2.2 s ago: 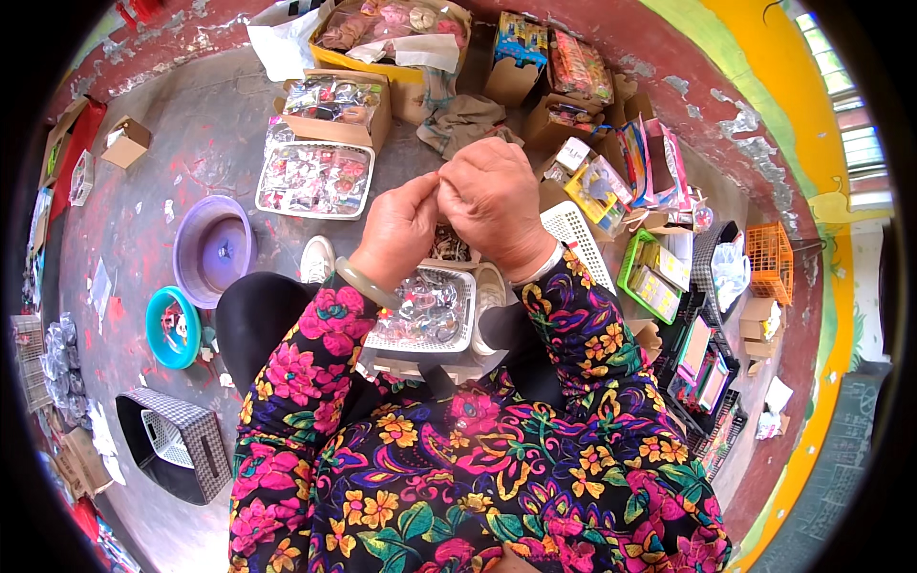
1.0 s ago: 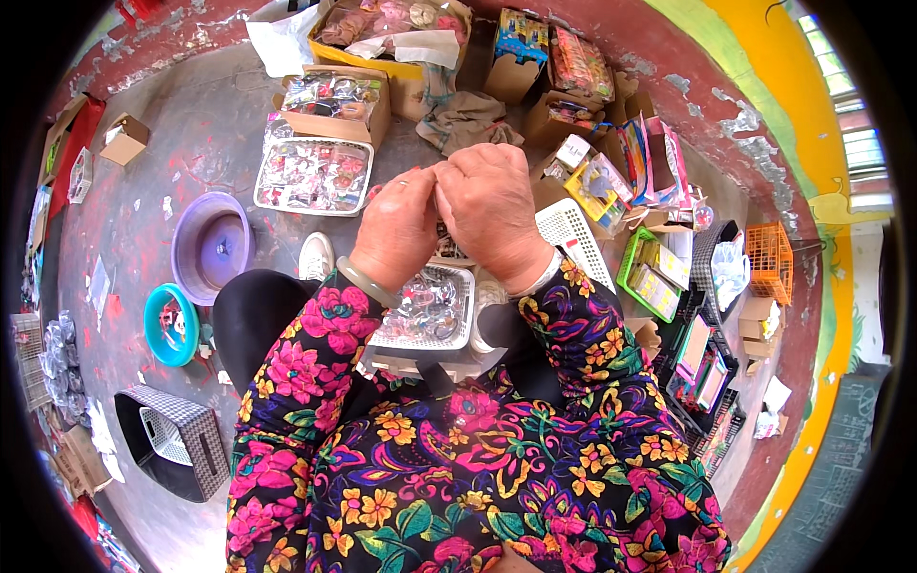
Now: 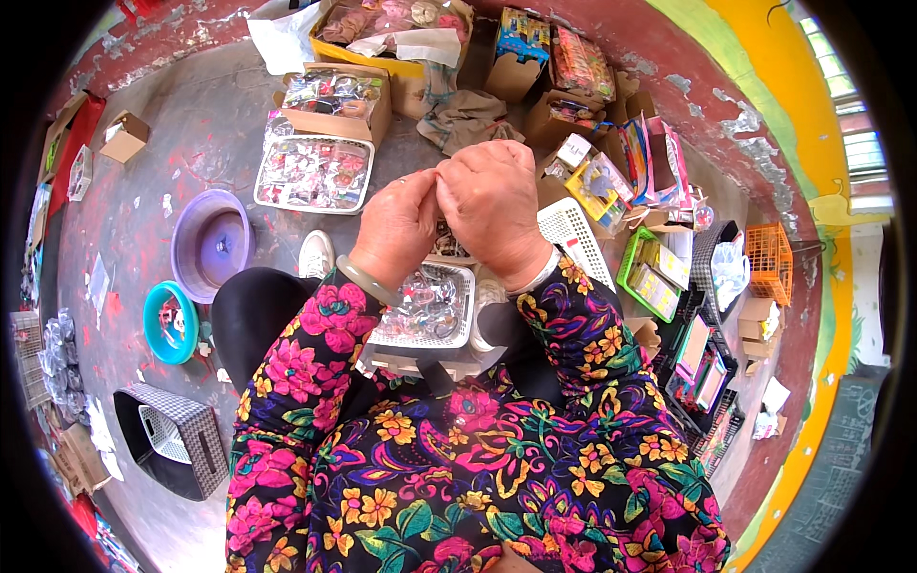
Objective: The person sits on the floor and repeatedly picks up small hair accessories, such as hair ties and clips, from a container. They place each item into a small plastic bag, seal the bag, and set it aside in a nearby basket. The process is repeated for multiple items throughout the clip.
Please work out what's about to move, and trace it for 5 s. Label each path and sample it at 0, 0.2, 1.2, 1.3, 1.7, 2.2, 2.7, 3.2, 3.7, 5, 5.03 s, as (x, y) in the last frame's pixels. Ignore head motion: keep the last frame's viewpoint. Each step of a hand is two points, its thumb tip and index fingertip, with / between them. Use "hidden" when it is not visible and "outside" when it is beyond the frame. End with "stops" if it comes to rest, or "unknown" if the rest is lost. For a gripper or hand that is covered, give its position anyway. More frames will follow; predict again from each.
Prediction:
black hair tie with red charm in clear bag: hidden hidden (444, 192) (437, 191) (433, 203) (421, 214) (428, 216) (426, 213) (442, 214) (460, 175) (460, 176)
left hand: (436, 189)/(439, 178) (437, 184)/(441, 174) (442, 163)/(456, 162) (435, 164)/(448, 163) (430, 179)/(442, 178) (422, 188)/(432, 188) (432, 189)/(441, 188) (428, 186)/(436, 187) (437, 184)/(449, 188) (440, 153)/(453, 153) (440, 153)/(454, 153)
right hand: (444, 180)/(452, 180) (445, 178)/(452, 176) (642, 325)/(638, 323) (629, 351)/(626, 350) (588, 384)/(588, 381) (578, 394)/(575, 388) (571, 410)/(572, 407) (605, 383)/(596, 382) (605, 352)/(597, 353) (490, 157)/(479, 153) (490, 158)/(479, 154)

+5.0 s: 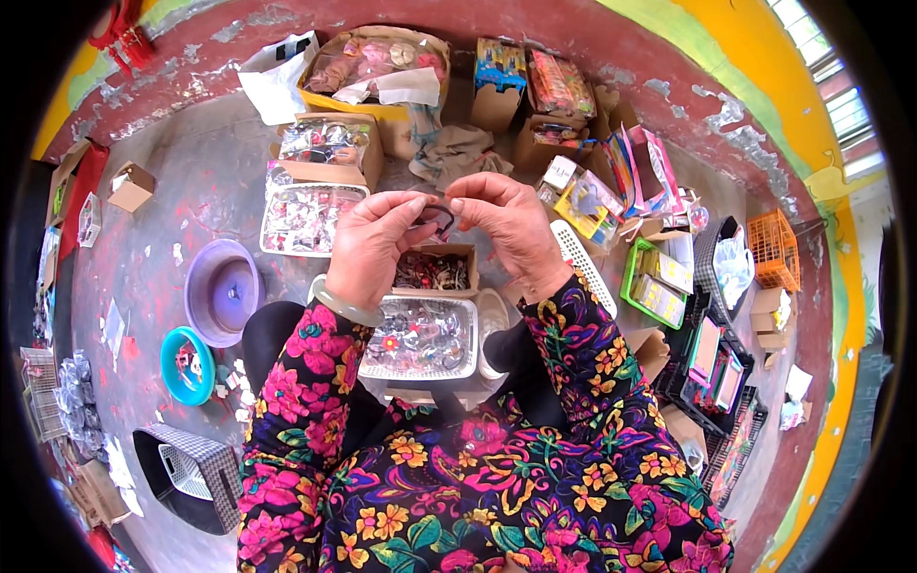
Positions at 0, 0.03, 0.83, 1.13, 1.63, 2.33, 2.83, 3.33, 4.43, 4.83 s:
black hair tie with red charm in clear bag: (434, 219) (434, 220) (438, 234) (439, 234) (439, 230) (437, 231) (438, 231) (431, 221) (448, 242) (460, 222)
left hand: (413, 201)/(425, 199) (412, 201)/(426, 199) (411, 208)/(428, 197) (403, 207)/(428, 200) (411, 204)/(427, 203) (422, 209)/(433, 207) (412, 204)/(430, 205) (400, 198)/(421, 197) (425, 226)/(435, 226) (403, 201)/(416, 202)
right hand: (459, 199)/(450, 196) (460, 200)/(450, 196) (471, 210)/(456, 199) (472, 210)/(458, 204) (468, 210)/(453, 204) (449, 211)/(444, 209) (460, 206)/(458, 204) (473, 186)/(469, 189) (462, 215)/(459, 217) (490, 186)/(481, 184)

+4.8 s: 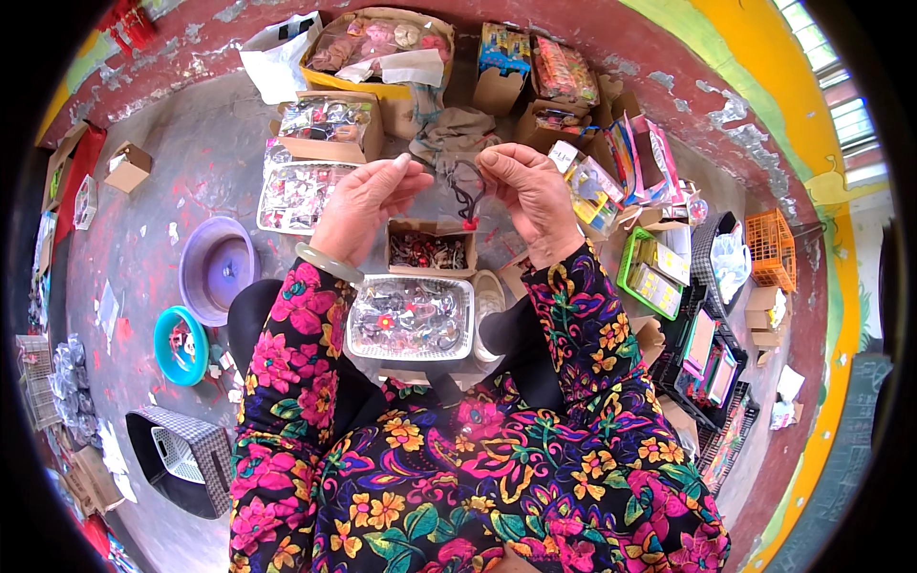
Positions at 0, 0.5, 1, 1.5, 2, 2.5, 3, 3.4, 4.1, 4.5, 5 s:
black hair tie with red charm in clear bag: (461, 191) (459, 178) (449, 185) (449, 184) (443, 188) (437, 184) (446, 184) (442, 184) (452, 162) (459, 169) (448, 180)
left hand: (405, 169)/(418, 171) (439, 202)/(443, 192) (418, 186)/(427, 184) (418, 190)/(422, 182) (421, 194)/(427, 184) (415, 187)/(419, 189) (416, 191)/(422, 186) (403, 178)/(415, 181) (416, 188)/(425, 180) (416, 193)/(424, 182) (404, 175)/(418, 177)
right hand: (493, 156)/(484, 154) (490, 151)/(484, 151) (475, 162)/(471, 166) (473, 162)/(466, 168) (459, 173)/(453, 175) (454, 174)/(449, 175) (470, 159)/(464, 173) (473, 157)/(465, 166) (493, 142)/(484, 145) (493, 144)/(485, 146) (482, 150)/(472, 155)

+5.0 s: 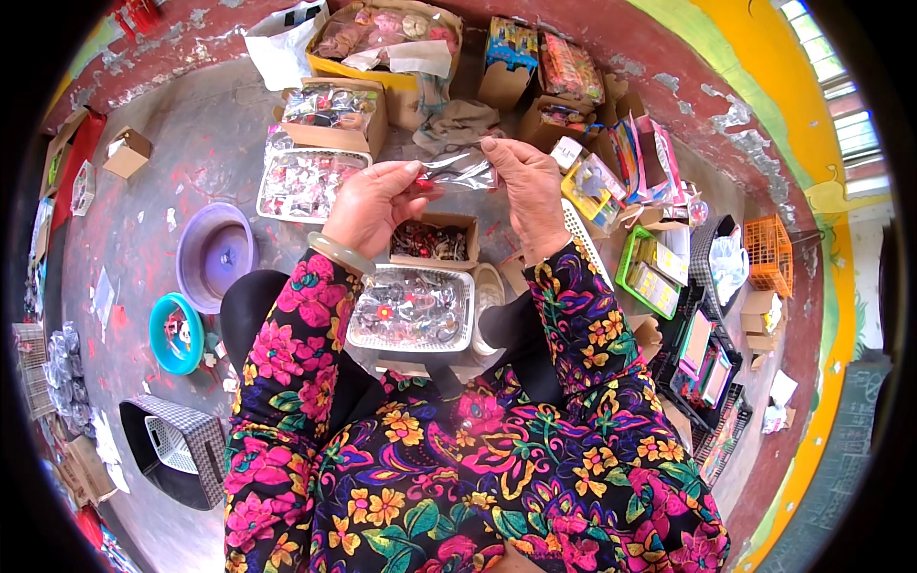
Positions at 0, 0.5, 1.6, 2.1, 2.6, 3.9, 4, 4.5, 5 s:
black hair tie with red charm in clear bag: (456, 170) (450, 166) (433, 305) hidden hidden hidden hidden hidden hidden
small clear plastic bag with red strip: hidden hidden hidden hidden (570, 269) (438, 191) (441, 190) (455, 204) (452, 197)
small clear plastic bag with red strip: hidden hidden hidden hidden (564, 255) (436, 205) (437, 205) (452, 221) (452, 214)
left hand: (412, 164)/(425, 167) (400, 162)/(418, 165) (382, 155)/(397, 157) (363, 147)/(380, 156) (370, 152)/(385, 167) (440, 185)/(452, 188) (439, 182)/(451, 185) (440, 180)/(460, 180) (430, 172)/(454, 169)
right hand: (491, 142)/(481, 146) (486, 155)/(481, 153) (433, 300)/(435, 300) (662, 187)/(647, 199) (583, 274)/(581, 277) (454, 171)/(459, 158) (449, 179)/(455, 169) (470, 179)/(460, 179) (472, 154)/(453, 160)

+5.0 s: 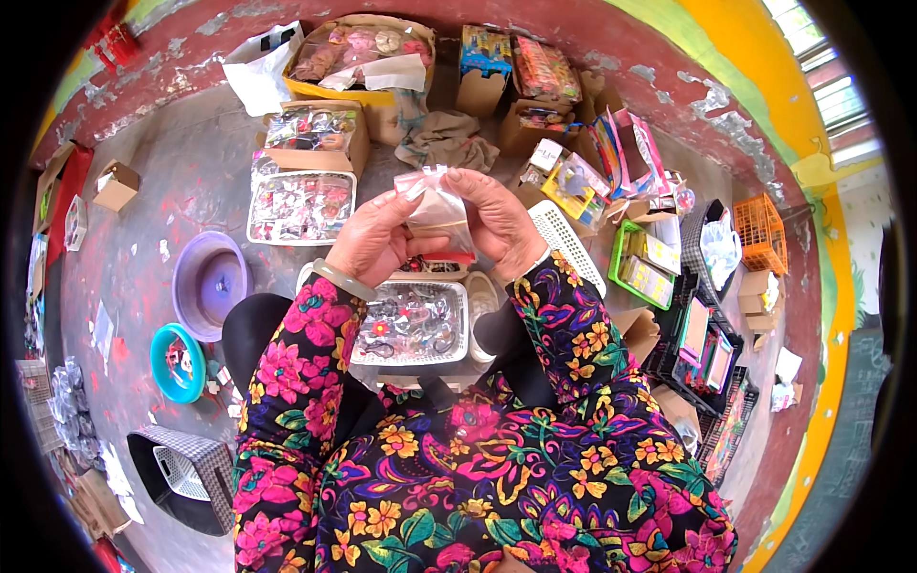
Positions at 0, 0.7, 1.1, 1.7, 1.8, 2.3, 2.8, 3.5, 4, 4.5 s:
small clear plastic bag with red strip: (436, 212) (424, 203) (414, 205) (417, 205) (417, 206) (426, 208) (416, 204) (424, 228) (430, 244) (431, 255)
small clear plastic bag with red strip: (440, 226) (425, 216) (416, 218) (421, 218) (420, 219) (430, 224) (422, 220) (424, 240) (427, 256) (424, 267)
left hand: (411, 189)/(435, 184) (409, 183)/(433, 180) (399, 182)/(424, 175) (408, 182)/(432, 175) (408, 180)/(433, 174) (412, 193)/(432, 187) (402, 184)/(420, 178) (419, 206)/(434, 208) (428, 221)/(441, 231) (429, 240)/(439, 246)
right hand: (451, 168)/(433, 175) (459, 165)/(453, 169) (438, 190)/(439, 171) (438, 195)/(442, 187) (437, 197)/(440, 189) (442, 192)/(437, 190) (442, 220)/(428, 210) (434, 222)/(426, 209) (439, 216)/(435, 210) (449, 211)/(443, 219)

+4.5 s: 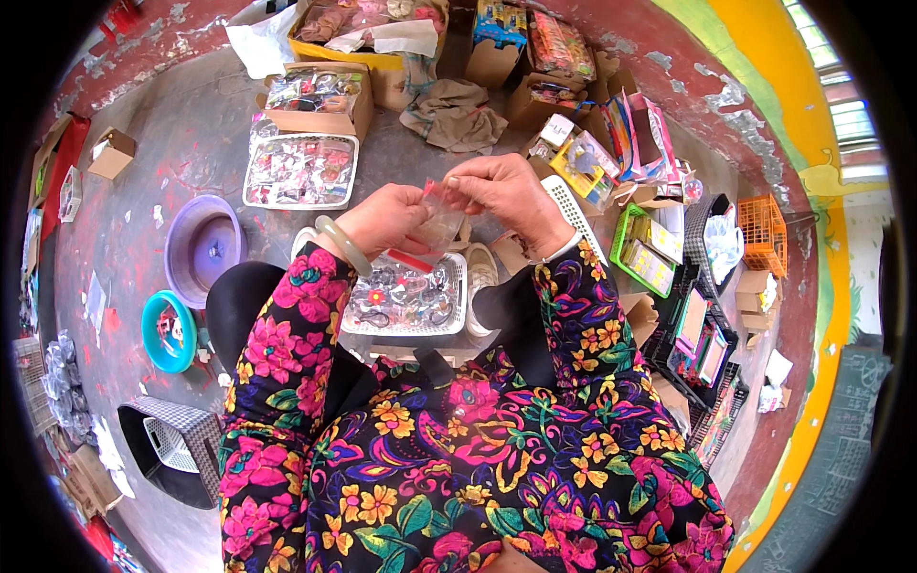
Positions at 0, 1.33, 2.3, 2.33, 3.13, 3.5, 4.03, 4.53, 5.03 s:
small clear plastic bag with red strip: (434, 223) (572, 172) (575, 142) (553, 135) (414, 154) (436, 192) (439, 207) (445, 215) (444, 217)
small clear plastic bag with red strip: (426, 236) (559, 173) (576, 223) (576, 223) hidden hidden hidden hidden hidden
left hand: (432, 208)/(443, 214) (430, 180)/(431, 184) (432, 184)/(433, 186) (437, 187)/(438, 184) (388, 141)/(406, 134) (435, 184)/(438, 189) (431, 187)/(431, 190) (436, 200)/(437, 198) (433, 202)/(437, 197)
right hand: (457, 179)/(449, 187) (607, 183)/(605, 179) (593, 144)/(584, 138) (580, 132)/(570, 127) (450, 183)/(442, 179) (450, 188)/(444, 156) (462, 189)/(457, 190) (455, 194)/(457, 190) (457, 196)/(455, 192)

